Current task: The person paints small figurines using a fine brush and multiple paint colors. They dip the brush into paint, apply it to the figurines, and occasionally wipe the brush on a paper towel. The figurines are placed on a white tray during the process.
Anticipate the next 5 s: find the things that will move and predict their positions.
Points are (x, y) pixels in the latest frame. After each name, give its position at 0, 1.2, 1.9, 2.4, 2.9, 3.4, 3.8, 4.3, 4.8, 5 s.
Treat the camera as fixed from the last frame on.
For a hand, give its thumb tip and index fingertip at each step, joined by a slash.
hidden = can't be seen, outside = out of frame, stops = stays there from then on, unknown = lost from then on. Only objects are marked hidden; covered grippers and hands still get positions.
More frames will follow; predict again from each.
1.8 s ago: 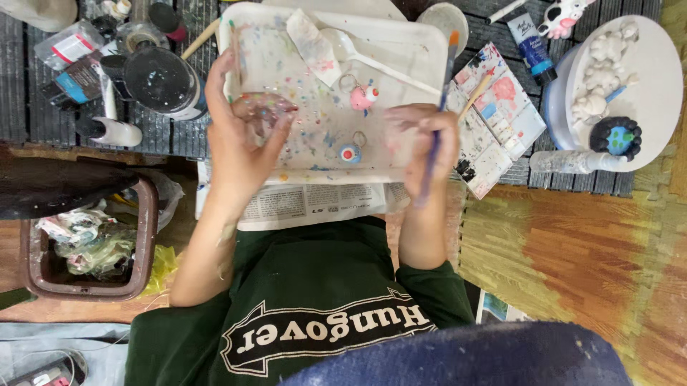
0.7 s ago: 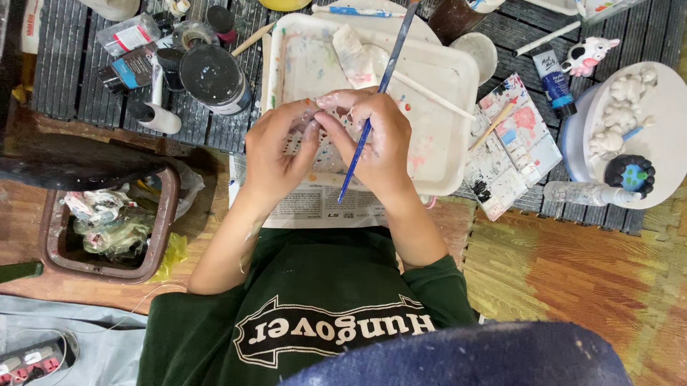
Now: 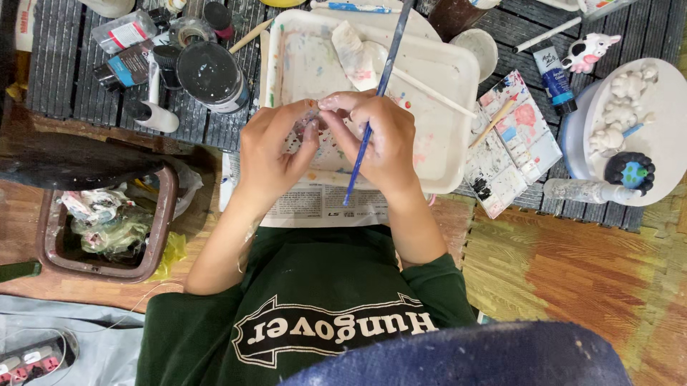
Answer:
blue paintbrush: (376, 107) (410, 109) (432, 151) (434, 156) (433, 157) (445, 156) stops
clear sheet of colorful rhinestones: (313, 133) (305, 126) (306, 106) stops
left hand: (316, 129)/(310, 106) (308, 132)/(313, 99) (345, 165)/(350, 150) (349, 168)/(353, 153) (348, 167)/(353, 152) (366, 171)/(369, 157) (382, 169)/(380, 153) (379, 170)/(381, 155) (383, 185)/(389, 159) (382, 184)/(388, 159)
right hand: (324, 110)/(360, 123) (362, 116)/(392, 122) (389, 157)/(411, 172) (390, 159)/(408, 174) (389, 162)/(407, 176) (397, 158)/(420, 172) stops

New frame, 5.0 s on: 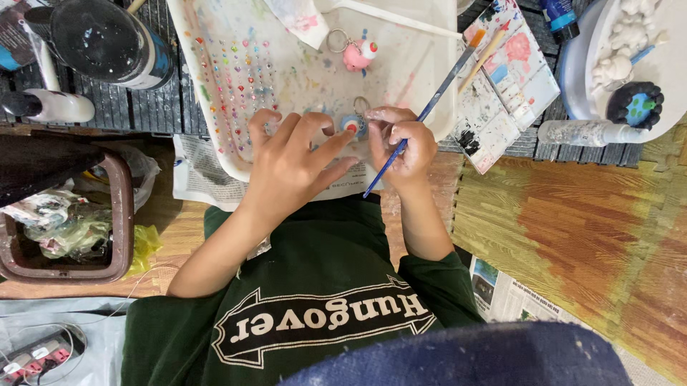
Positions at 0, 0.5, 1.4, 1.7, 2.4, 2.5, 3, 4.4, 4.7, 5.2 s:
blue paintbrush: (424, 114) (420, 113) (418, 113) (418, 112) (419, 112) (419, 112) (419, 112) (457, 152) (530, 131) (515, 148)
left hand: (350, 159)/(352, 130) (348, 157)/(351, 129) (344, 155)/(350, 131) (344, 155)/(349, 128) (346, 156)/(352, 126) (346, 157)/(352, 128) (346, 155)/(352, 130) (299, 149)/(294, 134) (299, 144)/(295, 129) (292, 137)/(289, 127)
right hand: (371, 120)/(395, 133) (370, 121)/(393, 132) (370, 120)/(392, 133) (370, 120)/(392, 132) (370, 119)/(393, 131) (370, 118)/(393, 132) (370, 119)/(392, 131) (464, 151)/(467, 149) (541, 131)/(541, 134) (519, 141)/(520, 144)

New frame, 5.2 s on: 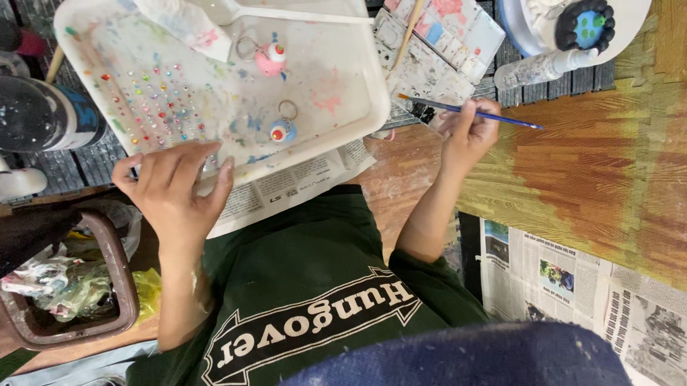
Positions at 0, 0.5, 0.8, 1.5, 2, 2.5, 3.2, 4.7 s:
blue paintbrush: (469, 112) (468, 104) (470, 107) (375, 155) (381, 144) (371, 137) stops
right hand: (471, 103)/(473, 105) (470, 92)/(468, 100) (478, 99)/(474, 103) (373, 153)/(384, 140) (379, 142)/(389, 131) (375, 131)/(381, 124) (373, 128)/(379, 123) (377, 132)/(382, 124)

